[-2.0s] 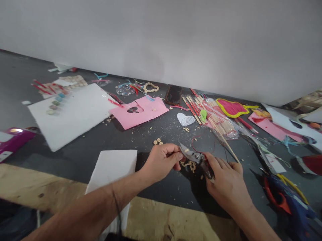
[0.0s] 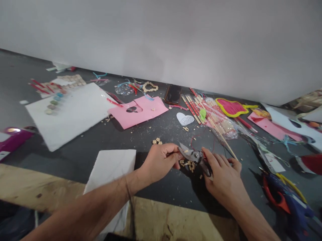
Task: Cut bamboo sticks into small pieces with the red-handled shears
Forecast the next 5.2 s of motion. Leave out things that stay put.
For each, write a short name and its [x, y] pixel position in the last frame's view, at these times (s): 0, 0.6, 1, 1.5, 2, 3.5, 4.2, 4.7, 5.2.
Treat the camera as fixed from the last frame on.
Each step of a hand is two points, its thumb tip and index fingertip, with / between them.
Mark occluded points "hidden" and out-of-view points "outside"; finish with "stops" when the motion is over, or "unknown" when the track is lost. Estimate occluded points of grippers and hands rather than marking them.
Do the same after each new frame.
left hand: [182, 153]/[182, 161] [184, 154]/[186, 155] [183, 152]/[184, 156] [182, 155]/[183, 163] [182, 152]/[183, 158] [181, 153]/[183, 158] [182, 152]/[182, 161] [184, 154]/[183, 162] [185, 154]/[185, 153]

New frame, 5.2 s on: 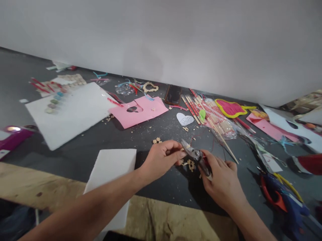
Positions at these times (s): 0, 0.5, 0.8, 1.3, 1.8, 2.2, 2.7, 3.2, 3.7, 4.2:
left hand: [185, 153]/[185, 152] [183, 154]/[185, 156] [182, 154]/[183, 159] [182, 153]/[185, 159] [183, 151]/[184, 160] [184, 152]/[183, 163] stops

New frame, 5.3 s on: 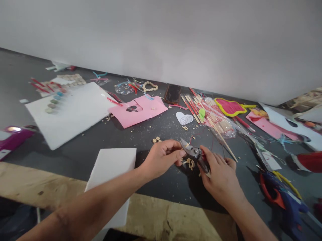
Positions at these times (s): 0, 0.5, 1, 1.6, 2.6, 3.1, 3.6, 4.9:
red-handled shears: [198, 156] [197, 156] [196, 159] [213, 144] [217, 148] stops
short bamboo stick: [182, 149] [180, 150] [174, 147] [179, 141] [176, 136] [174, 134] [169, 130] [184, 149]
left hand: [185, 152]/[186, 154] [182, 151]/[183, 159] [180, 148]/[182, 152] [181, 139]/[181, 146] [176, 129]/[179, 142] [174, 127]/[177, 139] [171, 129]/[172, 132] [183, 144]/[181, 140]
right hand: [202, 164]/[200, 147] [203, 166]/[201, 147] [201, 167]/[198, 154] [213, 150]/[223, 140] [190, 91]/[191, 89] [188, 89]/[190, 87] [189, 135]/[186, 138] [189, 149]/[185, 148]

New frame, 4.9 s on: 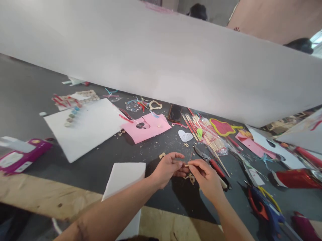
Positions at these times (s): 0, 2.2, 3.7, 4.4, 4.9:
red-handled shears: [211, 163] [211, 163] [211, 163] [208, 164] [222, 145]
left hand: [186, 161]/[183, 158] [172, 151]/[177, 149] [170, 137]/[168, 131] [168, 156]/[178, 141] [165, 152]/[170, 142]
right hand: [190, 165]/[187, 165] [150, 150]/[141, 143] [132, 240]/[134, 226] [210, 171]/[214, 165] [221, 148]/[225, 146]

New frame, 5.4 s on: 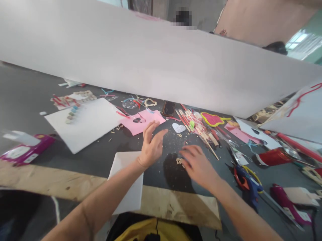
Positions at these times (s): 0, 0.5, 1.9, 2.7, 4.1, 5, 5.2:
blue hot glue gun: [250, 181] [250, 181] [250, 169] [206, 154] [202, 157] stops
left hand: [160, 138]/[167, 131] [156, 124]/[159, 115] [176, 158]/[181, 160] [177, 158]/[178, 161] [179, 147]/[177, 147] stops
right hand: [184, 158]/[180, 152] [133, 218]/[129, 202] [243, 174]/[238, 168] [205, 159]/[199, 159] [203, 161]/[196, 164] stops

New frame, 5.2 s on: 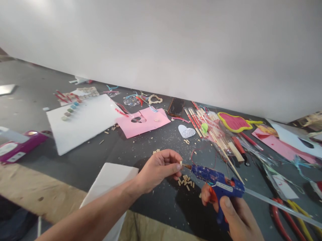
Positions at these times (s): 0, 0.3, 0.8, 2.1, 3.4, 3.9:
blue hot glue gun: [220, 185] [220, 185] [220, 184] [220, 185] [242, 196] [299, 238]
left hand: [184, 165]/[181, 162] [184, 166]/[182, 162] [184, 167]/[182, 162] [184, 166]/[181, 162] [182, 167]/[180, 162] [179, 172]/[185, 173]
right hand: [223, 194]/[209, 195] [223, 195]/[210, 196] [224, 195]/[208, 198] [223, 193]/[212, 202] [249, 224]/[233, 193] outside

